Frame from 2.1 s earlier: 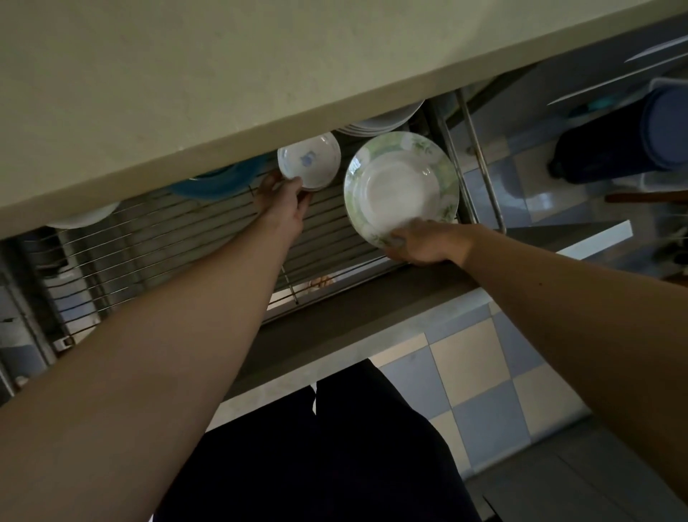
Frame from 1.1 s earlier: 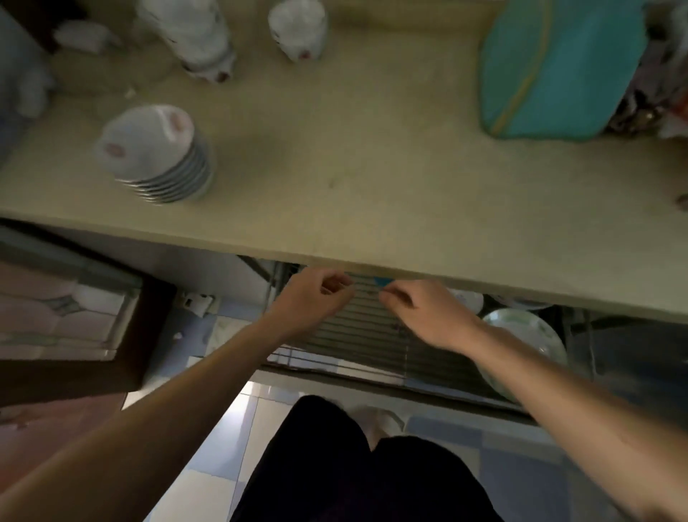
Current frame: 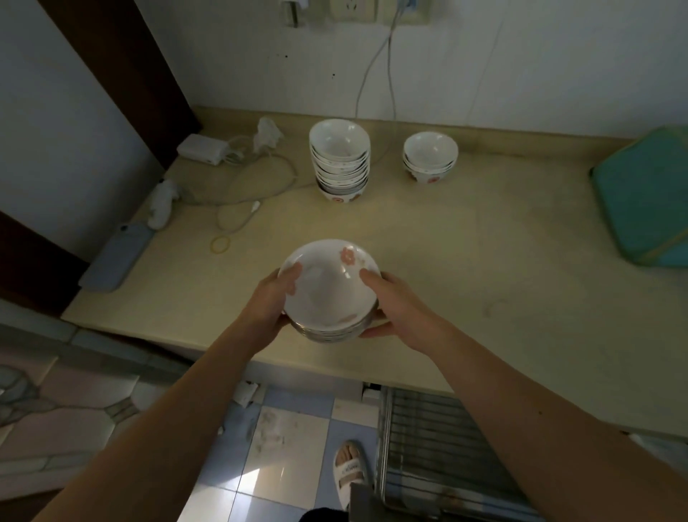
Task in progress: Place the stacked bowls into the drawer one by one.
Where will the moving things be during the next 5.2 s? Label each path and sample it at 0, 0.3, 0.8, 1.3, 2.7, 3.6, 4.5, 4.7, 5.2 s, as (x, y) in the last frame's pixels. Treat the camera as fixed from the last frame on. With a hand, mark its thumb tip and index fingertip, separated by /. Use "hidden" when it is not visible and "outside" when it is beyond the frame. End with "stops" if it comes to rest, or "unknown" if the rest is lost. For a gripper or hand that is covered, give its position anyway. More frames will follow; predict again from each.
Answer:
stack of large pink-flowered bowls: (330, 291) (336, 290) (451, 311) (605, 489) (542, 521) (471, 462) (455, 452) (441, 432) (432, 427)
left hand: (300, 268)/(306, 283) (298, 255)/(310, 270) (409, 260)/(417, 284) (575, 444)/(562, 464) (503, 490)/(502, 494) (443, 448)/(447, 444) (430, 445)/(430, 446) (418, 435)/(418, 433) (415, 436)/(421, 442)
right hand: (360, 272)/(357, 279) (370, 271)/(362, 282) (506, 299)/(483, 309) (680, 460)/(633, 476) (592, 502)/(575, 509) (496, 437)/(482, 431) (487, 468)/(476, 448) (475, 445)/(465, 427) (460, 431)/(452, 419)

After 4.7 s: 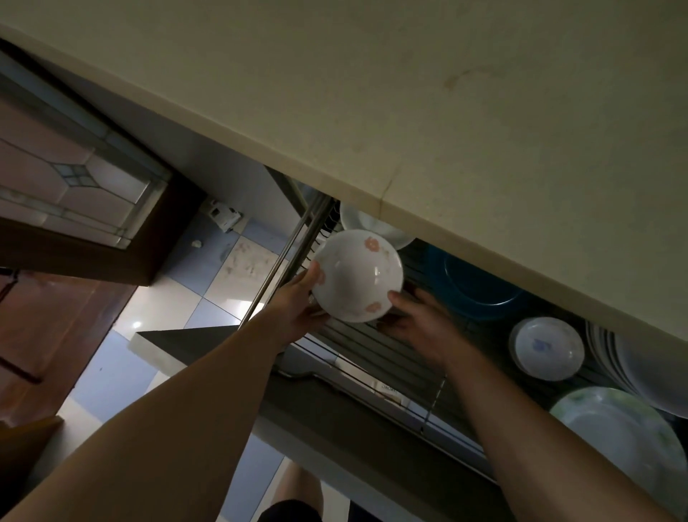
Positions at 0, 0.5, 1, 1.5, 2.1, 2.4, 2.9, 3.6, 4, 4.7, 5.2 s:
stack of large pink-flowered bowls: (357, 276) (345, 264) (349, 255) stops
stack of small white bowls with ring-marked top bowl: outside outside outside outside outside outside outside outside outside (462, 371) (437, 350)
stack of small white bowls with red motifs: outside outside outside outside outside outside outside outside (323, 82) (414, 421) (409, 397)
left hand: (322, 265)/(331, 270) (316, 264)/(327, 277) (321, 300)/(319, 305) outside outside outside outside outside outside (416, 370)/(411, 367) (410, 352)/(412, 346)
right hand: (386, 298)/(391, 283) (376, 278)/(375, 266) (382, 313)/(381, 301) outside outside outside outside outside outside (509, 413)/(489, 385) (449, 374)/(463, 346)

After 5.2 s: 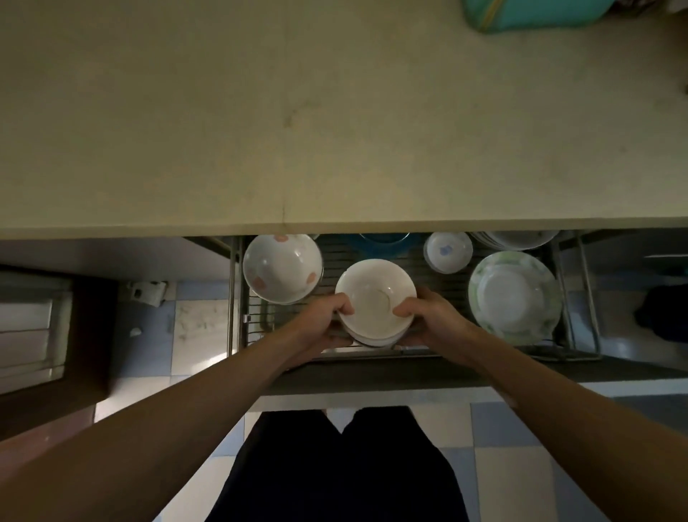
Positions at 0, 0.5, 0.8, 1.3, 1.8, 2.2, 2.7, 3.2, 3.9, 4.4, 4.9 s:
stack of small white bowls with ring-marked top bowl: (375, 299) (360, 271) (358, 275) (361, 272) (364, 272) (369, 267) (416, 321) (381, 328) (319, 329) (317, 321) (321, 317)
stack of small white bowls with red motifs: (375, 340) (371, 304) hidden hidden hidden hidden (362, 274) stops
left hand: (356, 310)/(358, 306) (348, 285)/(339, 271) (348, 287)/(344, 273) (354, 273)/(349, 268) (351, 279)/(345, 269) (356, 277)/(353, 269) (417, 338)/(405, 313) (371, 345)/(368, 325) (305, 333)/(307, 316) (297, 331)/(296, 315) (303, 315)/(302, 306)
right hand: (389, 309)/(389, 287) (377, 275)/(372, 255) (374, 273)/(369, 254) (379, 264)/(378, 258) (389, 268)/(389, 260) (400, 265)/(397, 260) (442, 326)/(443, 319) (411, 327)/(400, 309) (350, 340)/(352, 317) (345, 335)/(339, 318) (349, 323)/(346, 313)

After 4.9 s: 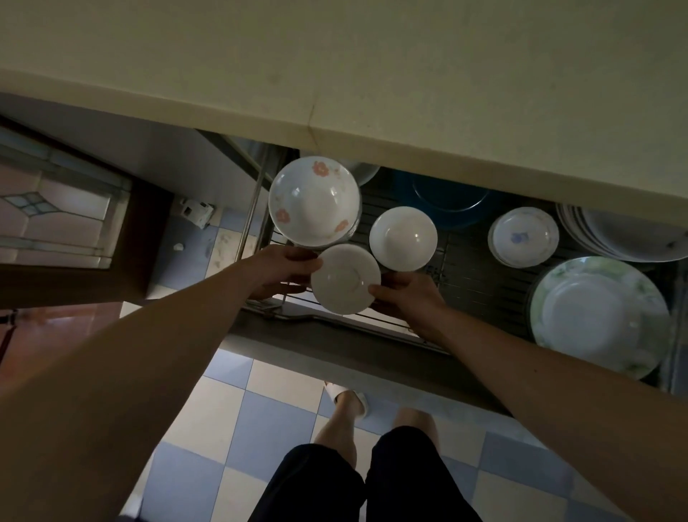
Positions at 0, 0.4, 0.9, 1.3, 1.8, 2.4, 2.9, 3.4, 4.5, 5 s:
short stack of white bowls: hidden hidden hidden hidden outside outside outside outside outside (471, 296)
left hand: (321, 267)/(324, 258) (321, 267)/(320, 273) (321, 268)/(320, 274) (299, 270)/(291, 273) outside outside outside outside outside (416, 284)/(418, 285)
right hand: (371, 290)/(371, 279) (368, 292)/(367, 282) (363, 299)/(365, 289) (366, 298)/(377, 300) outside outside outside outside outside (505, 343)/(511, 278)

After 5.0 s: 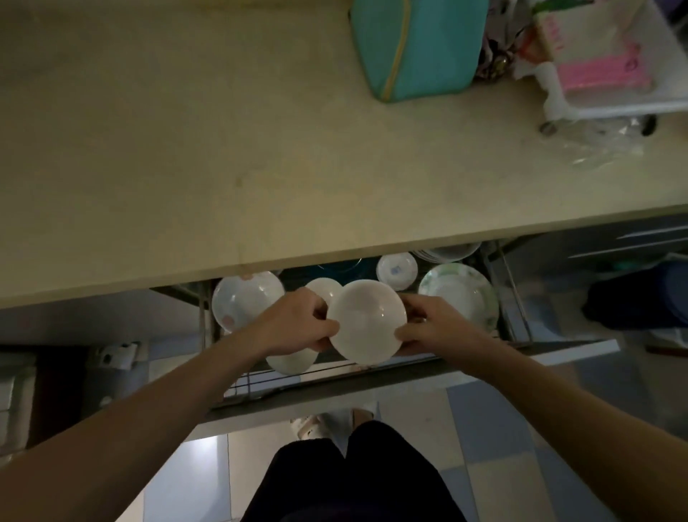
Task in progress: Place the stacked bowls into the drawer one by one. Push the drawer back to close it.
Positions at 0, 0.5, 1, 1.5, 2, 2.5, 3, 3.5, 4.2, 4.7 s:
short stack of white bowls: (367, 321) (390, 308) (375, 307) (376, 304) (379, 313) (379, 313) (379, 313) (379, 313) (379, 313) hidden
gray drawer with wire dish rack: (365, 371) (365, 371) (365, 371) (365, 371) (365, 371) (365, 371) (367, 351) (363, 323) (369, 275) (358, 268)
left hand: (336, 327)/(338, 327) (374, 324)/(371, 315) (367, 321)/(360, 317) (368, 317)/(364, 317) (324, 328)/(325, 328) (266, 396)/(187, 395) (274, 396)/(190, 423) (262, 354)/(189, 388) (301, 297)/(301, 304) (284, 279)/(277, 277)
right hand: (392, 337)/(382, 303) (412, 309)/(403, 295) (393, 298)/(390, 295) (392, 297)/(393, 300) (425, 306)/(422, 298) (448, 369)/(478, 374) (434, 379)/(438, 368) (435, 338)/(433, 336) (419, 274)/(414, 275) (405, 267)/(407, 265)

